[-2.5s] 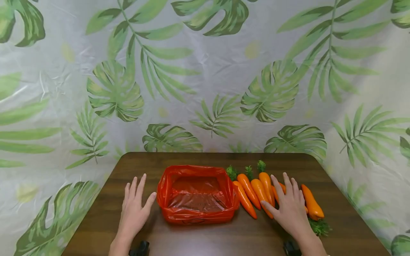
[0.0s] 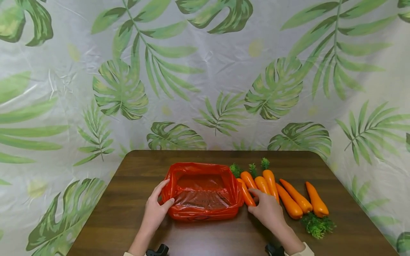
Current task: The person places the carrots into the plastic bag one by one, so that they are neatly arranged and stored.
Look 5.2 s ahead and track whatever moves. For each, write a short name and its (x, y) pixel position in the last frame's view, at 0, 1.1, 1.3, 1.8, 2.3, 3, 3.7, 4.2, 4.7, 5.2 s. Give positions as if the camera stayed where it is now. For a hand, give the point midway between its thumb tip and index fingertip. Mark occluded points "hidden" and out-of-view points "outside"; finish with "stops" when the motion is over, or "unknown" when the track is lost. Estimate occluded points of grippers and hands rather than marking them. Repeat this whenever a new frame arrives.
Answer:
orange carrot with green top: (250, 183) (250, 181) (251, 180) (254, 176) (257, 171) (246, 173) (228, 177) (219, 182) (211, 188) (205, 197)
right hand: (251, 197) (260, 183) (261, 182) (266, 177) (269, 174) (261, 174) (243, 177) (233, 180) (225, 185) (218, 193)

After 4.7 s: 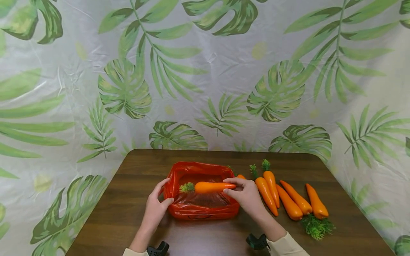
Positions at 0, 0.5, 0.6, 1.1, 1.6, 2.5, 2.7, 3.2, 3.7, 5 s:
orange carrot with green top: (213, 187) (206, 196) (204, 199) (204, 201) (205, 204) stops
orange carrot with green top: (242, 178) (242, 178) (242, 178) (242, 178) (242, 178) (242, 178) (242, 178) (242, 178) hidden (250, 190)
right hand: (226, 185) (219, 193) (218, 195) (217, 199) (216, 204) (216, 206) (217, 202) (223, 191) (230, 185) (247, 183)

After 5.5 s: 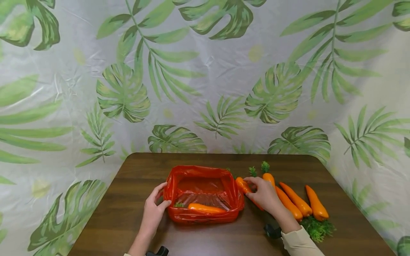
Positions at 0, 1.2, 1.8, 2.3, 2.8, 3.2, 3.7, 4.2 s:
orange carrot with green top: (247, 190) (246, 193) (247, 192) (249, 188) (251, 187) (250, 185) (250, 182) (246, 183)
right hand: (247, 186) (246, 189) (247, 186) (249, 183) (251, 180) (251, 178) (249, 178) (245, 179)

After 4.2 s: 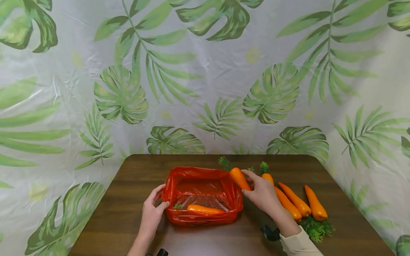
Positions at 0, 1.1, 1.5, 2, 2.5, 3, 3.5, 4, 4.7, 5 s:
orange carrot with green top: (243, 183) (221, 180) (210, 185) (206, 193) (205, 197) (208, 200) stops
right hand: (243, 179) (221, 178) (212, 183) (207, 191) (207, 196) (211, 198) (208, 199) (208, 199) (213, 190) (217, 186)

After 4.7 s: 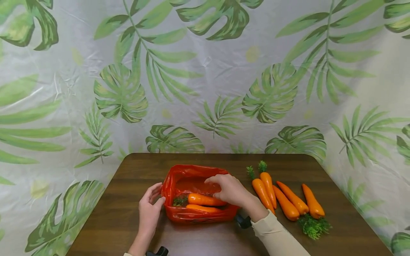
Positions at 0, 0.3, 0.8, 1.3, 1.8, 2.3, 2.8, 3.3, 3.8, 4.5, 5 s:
orange carrot with green top: (263, 195) (263, 195) (263, 195) (263, 195) (263, 195) (263, 195) (261, 197) (257, 197) (255, 197) (254, 195) (251, 190)
right hand: (212, 189) (216, 184) (225, 180) (233, 179) (245, 179) (254, 180) (257, 184) (254, 187) (252, 188) (253, 185) (250, 180)

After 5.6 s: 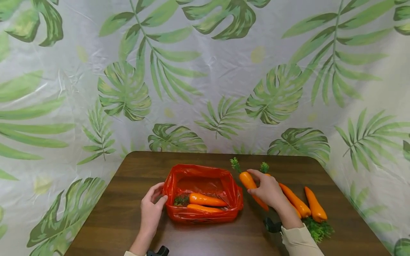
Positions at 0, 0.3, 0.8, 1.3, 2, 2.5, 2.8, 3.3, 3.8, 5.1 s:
orange carrot with green top: (252, 188) (251, 186) (247, 184) (240, 180) (226, 177) (215, 178) (210, 180) (207, 185) (207, 189) (205, 193)
right hand: (250, 179) (248, 177) (243, 175) (237, 173) (224, 173) (215, 176) (210, 177) (207, 182) (207, 187) (205, 189)

